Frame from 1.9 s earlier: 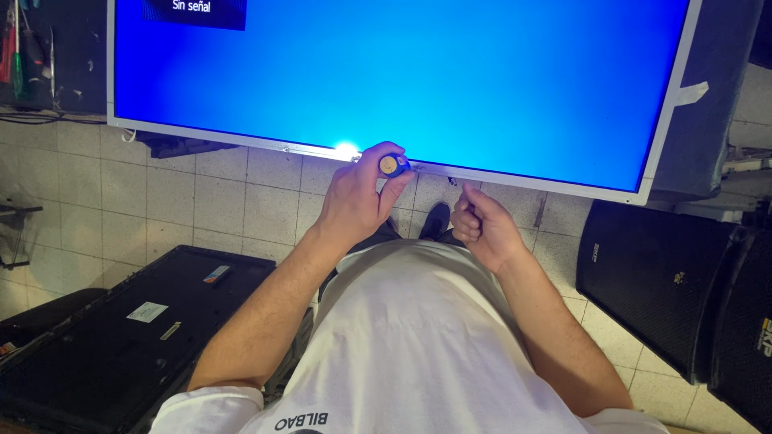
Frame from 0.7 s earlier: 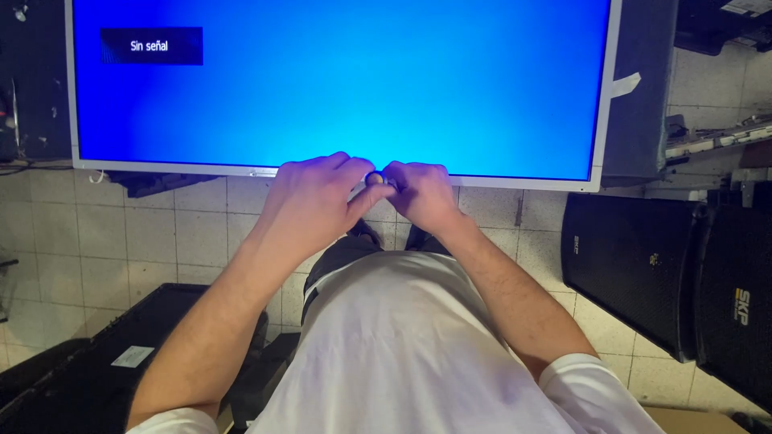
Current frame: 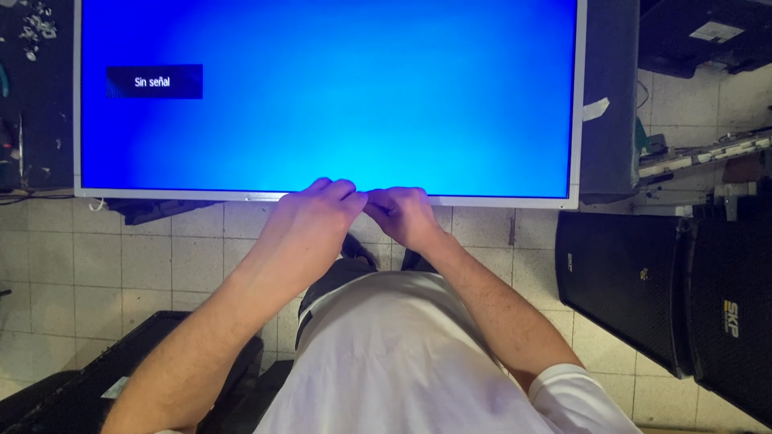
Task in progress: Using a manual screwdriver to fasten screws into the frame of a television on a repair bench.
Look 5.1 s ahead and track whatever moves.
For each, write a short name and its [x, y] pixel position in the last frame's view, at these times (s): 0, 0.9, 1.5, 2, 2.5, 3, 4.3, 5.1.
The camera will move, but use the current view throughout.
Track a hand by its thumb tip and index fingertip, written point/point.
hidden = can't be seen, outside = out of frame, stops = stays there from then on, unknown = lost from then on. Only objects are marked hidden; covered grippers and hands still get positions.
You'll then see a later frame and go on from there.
blue and yellow screwdriver: hidden [368, 202] hidden hidden [369, 198] hidden [315, 232] [230, 197]
handful of small screws: hidden hidden hidden hidden hidden hidden [444, 280] [379, 233]
left hand: [352, 216]/[355, 203] [356, 216]/[348, 207] [369, 206]/[351, 200] [361, 209]/[349, 200] [357, 206]/[349, 203] [362, 209]/[356, 195] [297, 245]/[306, 220] [200, 194]/[217, 185]
right hand: [362, 206]/[361, 203] [364, 208]/[364, 202] [374, 203]/[373, 202] [365, 205]/[363, 202] [365, 206]/[367, 201] [362, 206]/[369, 203] [449, 269]/[449, 250] [384, 189]/[382, 171]

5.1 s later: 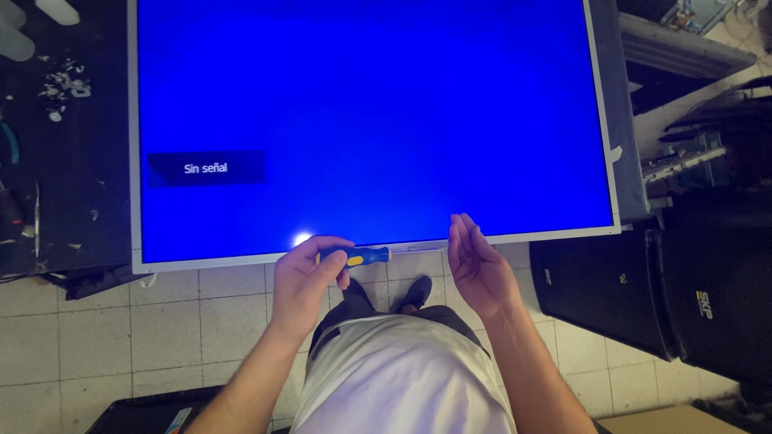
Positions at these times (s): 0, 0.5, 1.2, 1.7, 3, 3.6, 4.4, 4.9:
blue and yellow screwdriver: [372, 254] [379, 269] [500, 250] [648, 222] [652, 241] [646, 228] [648, 223] hidden
left hand: [344, 255]/[352, 244] [358, 270]/[364, 259] [495, 237]/[475, 231] [658, 217]/[638, 202] [663, 248]/[657, 228] [655, 234]/[653, 218] [642, 235]/[653, 217] [655, 240]/[657, 240]
right hand: [475, 231]/[464, 215] [469, 221]/[459, 204] [555, 186]/[540, 187] [599, 213]/[607, 211] [599, 251]/[608, 254] [607, 251]/[610, 240] [614, 231]/[615, 234] [588, 234]/[588, 232]

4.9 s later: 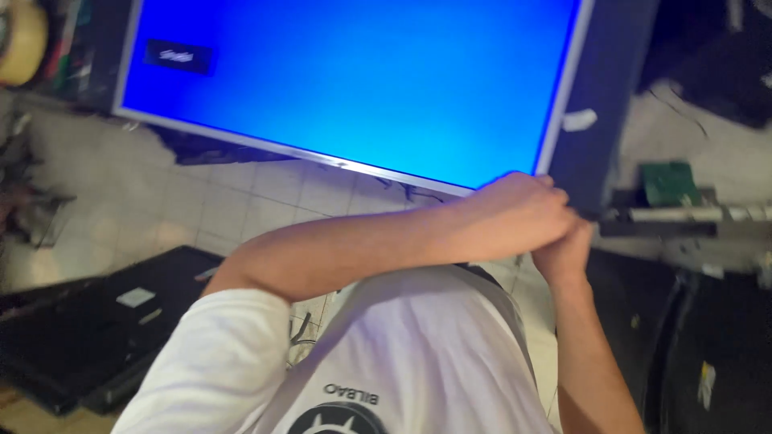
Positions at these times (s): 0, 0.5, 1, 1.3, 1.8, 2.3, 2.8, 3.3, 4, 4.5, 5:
left hand: [552, 231]/[548, 229] [555, 213]/[547, 224] [551, 215]/[540, 226] [539, 211]/[527, 221] [542, 211]/[532, 222] [543, 201]/[532, 218] [529, 192]/[517, 210] [530, 193]/[518, 211] [522, 212]/[524, 217] [517, 208]/[517, 214] [505, 211]/[507, 206]
right hand: [517, 215]/[519, 213] [522, 215]/[522, 223] [529, 218]/[538, 230] [524, 222]/[531, 233] [528, 217]/[530, 226] [534, 211]/[535, 228] [546, 204]/[534, 218] [519, 210]/[511, 217] [513, 213]/[509, 219] [506, 210]/[499, 213] [503, 209]/[496, 217]

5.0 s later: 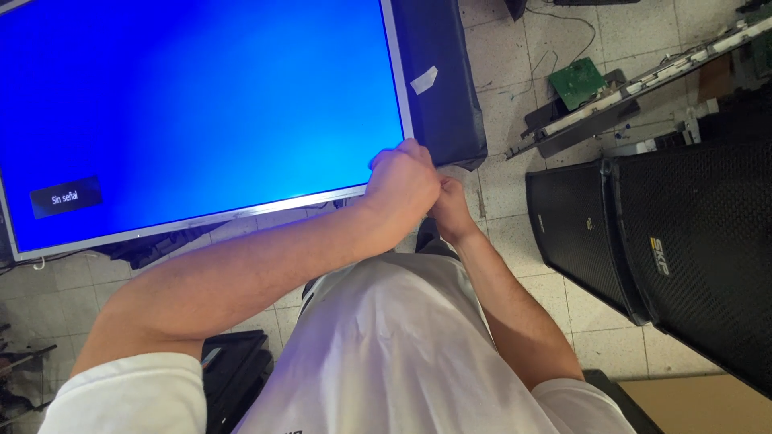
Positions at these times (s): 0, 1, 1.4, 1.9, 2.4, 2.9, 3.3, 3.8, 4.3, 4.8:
blue and yellow screwdriver: hidden hidden hidden hidden hidden hidden hidden hidden [243, 185] [125, 163]
handful of small screws: hidden hidden hidden hidden hidden hidden hidden hidden [413, 181] [269, 165]
left hand: [405, 188]/[404, 183] [392, 181]/[385, 187] [408, 183]/[412, 188] [406, 184]/[402, 195] [398, 183]/[399, 193] [406, 185]/[404, 193] [392, 172]/[390, 194] [370, 189]/[383, 195] [232, 198]/[227, 166] [108, 163]/[108, 150]
right hand: [418, 182]/[416, 192] [415, 189]/[421, 195] [418, 190]/[429, 194] [419, 189]/[429, 196] [425, 184]/[436, 195] [419, 185]/[431, 192] [424, 180]/[418, 189] [430, 179]/[422, 188] [416, 151]/[407, 131] [266, 135]/[265, 127]

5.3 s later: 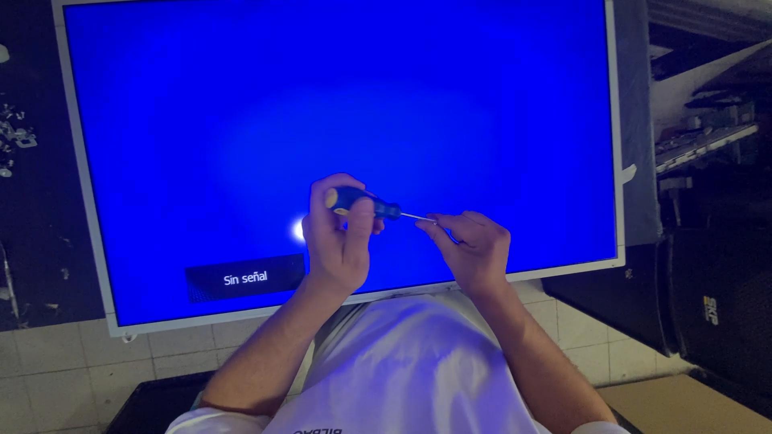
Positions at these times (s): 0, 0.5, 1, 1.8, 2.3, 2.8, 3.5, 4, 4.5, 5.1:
blue and yellow screwdriver: [373, 207] [374, 204] [446, 162] outside outside outside outside outside hidden hidden
left hand: [362, 200]/[357, 189] [379, 205]/[371, 190] [462, 173]/[457, 148] outside outside outside outside outside outside outside
right hand: [423, 220]/[426, 217] [423, 214]/[424, 214] [458, 189]/[456, 187] outside/[578, 4] outside/[570, 8] outside/[572, 7] outside/[573, 7] outside outside/[611, 2] outside

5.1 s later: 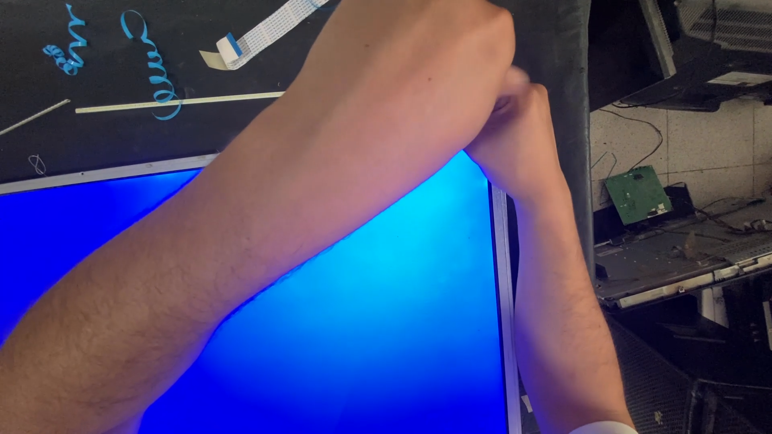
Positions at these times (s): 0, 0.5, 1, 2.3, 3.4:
blue and yellow screwdriver: hidden hidden hidden [114, 396] outside
left hand: [462, 68]/[456, 95] [435, 92]/[443, 101] [416, 83]/[426, 110] [76, 409]/[70, 359] outside
right hand: [483, 126]/[507, 123] [475, 124]/[500, 130] [463, 117]/[495, 131] [360, 353]/[343, 310] outside/[132, 429]

